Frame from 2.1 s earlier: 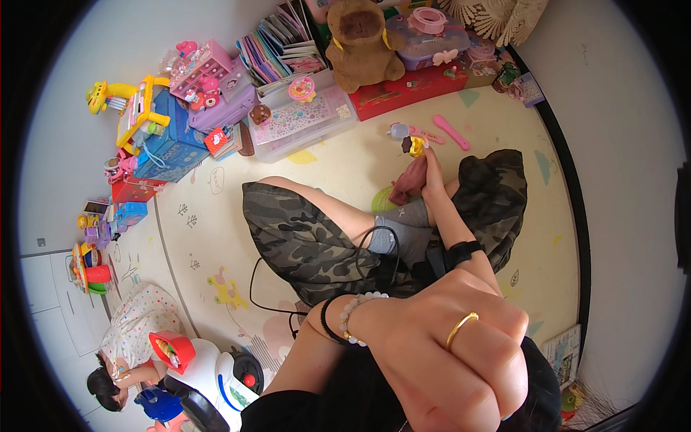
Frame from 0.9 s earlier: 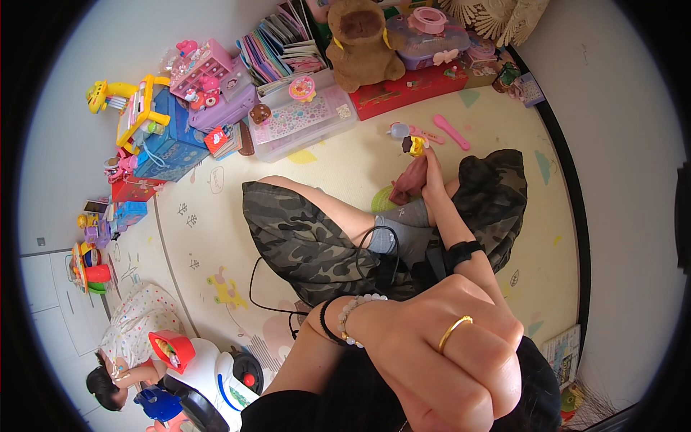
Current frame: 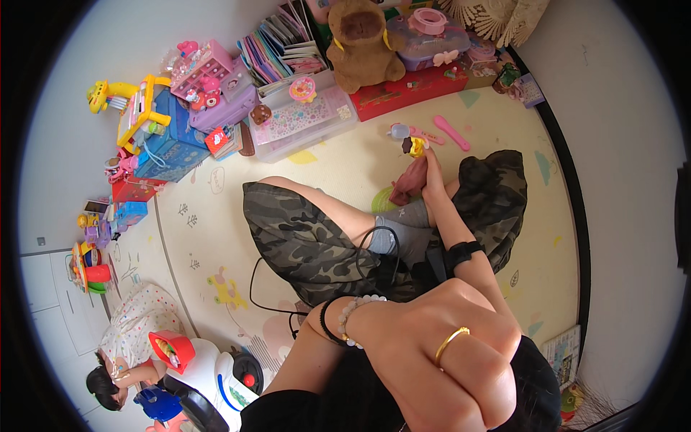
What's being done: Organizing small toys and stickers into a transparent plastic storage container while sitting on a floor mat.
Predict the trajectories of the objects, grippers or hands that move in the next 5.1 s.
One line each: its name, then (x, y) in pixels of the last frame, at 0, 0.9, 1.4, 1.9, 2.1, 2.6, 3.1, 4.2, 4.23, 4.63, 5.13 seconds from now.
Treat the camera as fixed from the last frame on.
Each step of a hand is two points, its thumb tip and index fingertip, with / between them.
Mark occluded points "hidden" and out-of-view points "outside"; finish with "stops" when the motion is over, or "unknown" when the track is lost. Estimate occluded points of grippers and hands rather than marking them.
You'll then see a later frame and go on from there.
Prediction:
left hand: (489, 362)/(442, 382) (481, 404)/(462, 403) (492, 370)/(460, 387) (461, 346)/(417, 379) (469, 354)/(424, 377) outside/(476, 423) outside/(468, 427) outside/(480, 427) outside/(478, 426) (480, 336)/(441, 374) outside/(485, 424)

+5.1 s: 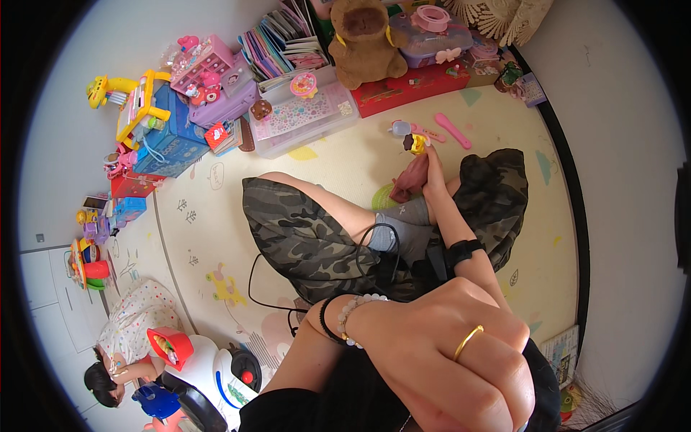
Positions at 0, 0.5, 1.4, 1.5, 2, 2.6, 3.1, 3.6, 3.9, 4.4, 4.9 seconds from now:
left hand: outside/(487, 425) outside/(490, 427) outside/(487, 421) outside/(488, 426) (486, 429)/(480, 423) (474, 371)/(433, 389) (448, 342)/(405, 375) outside/(462, 424) outside outside/(446, 430) outside

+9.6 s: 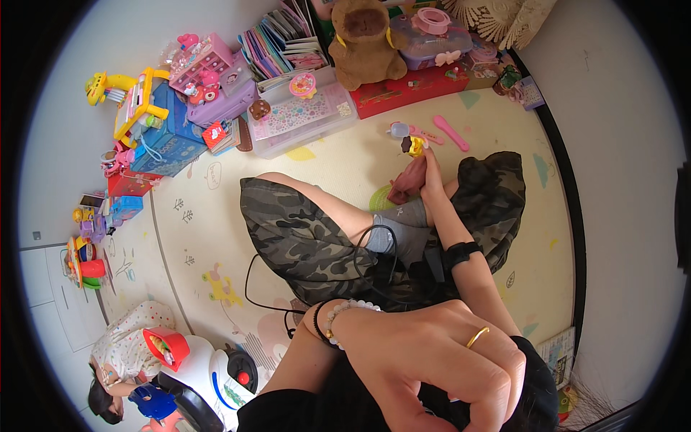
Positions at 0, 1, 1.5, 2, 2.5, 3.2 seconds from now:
left hand: outside outside outside/(449, 431) (460, 426)/(438, 429) outside/(450, 421) outside

